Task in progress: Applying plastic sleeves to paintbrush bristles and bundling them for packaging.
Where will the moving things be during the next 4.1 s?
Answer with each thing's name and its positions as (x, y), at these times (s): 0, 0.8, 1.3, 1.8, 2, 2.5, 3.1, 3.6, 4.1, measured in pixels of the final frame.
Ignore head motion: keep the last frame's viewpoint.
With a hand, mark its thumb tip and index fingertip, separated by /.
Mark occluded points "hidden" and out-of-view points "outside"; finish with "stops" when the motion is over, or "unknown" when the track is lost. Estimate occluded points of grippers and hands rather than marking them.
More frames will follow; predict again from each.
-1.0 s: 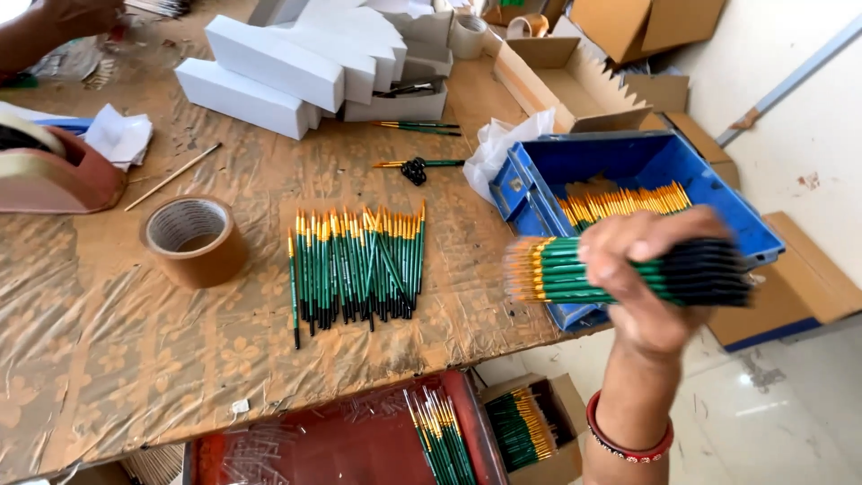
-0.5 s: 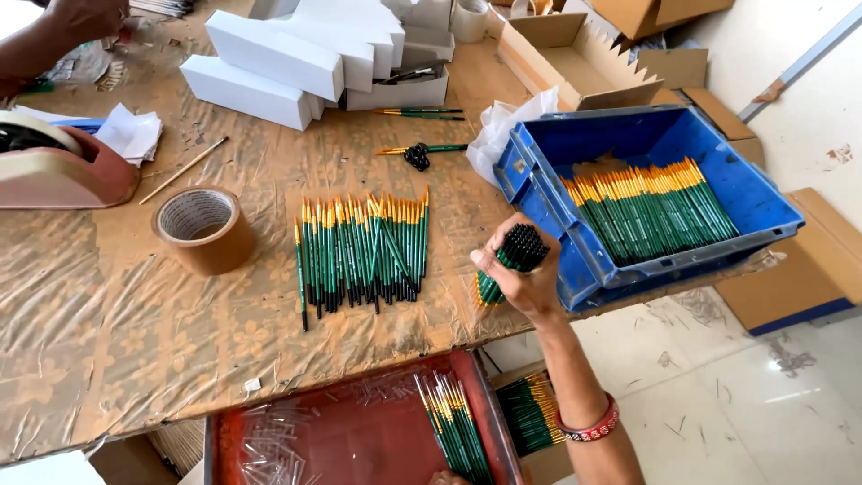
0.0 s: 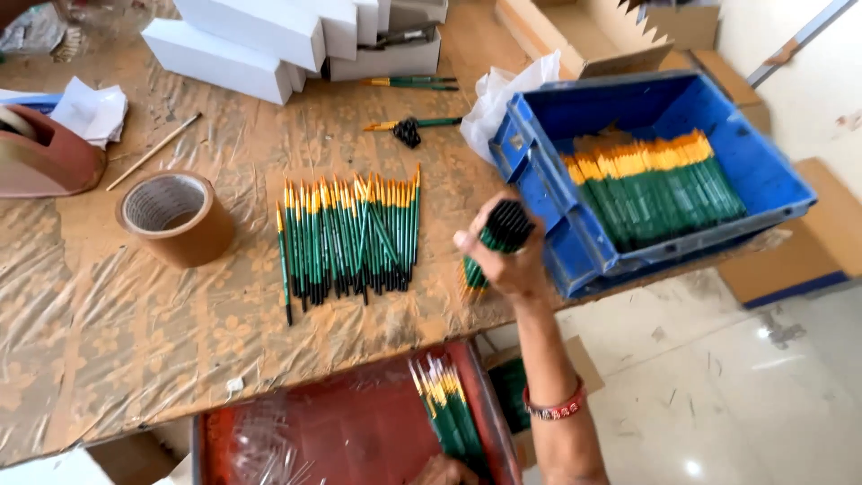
bundle of green paintbrushes: (493, 245) (455, 333) (445, 242) (435, 231) (447, 237) (449, 233) (442, 237) (440, 233) (430, 240)
left hand: (470, 472)/(469, 475) (460, 307)/(477, 325) (470, 249)/(455, 209) (446, 250)/(431, 218) (435, 241)/(423, 242) (434, 238)/(430, 239) (435, 245)/(433, 230) (429, 235)/(430, 224) (443, 258)/(433, 233)
right hand: (472, 229)/(493, 220) (393, 395)/(411, 370) (443, 295)/(458, 248) (413, 271)/(416, 245) (417, 273)/(429, 236) (424, 272)/(437, 235) (425, 274)/(435, 244) (424, 269)/(437, 236) (415, 283)/(422, 252)

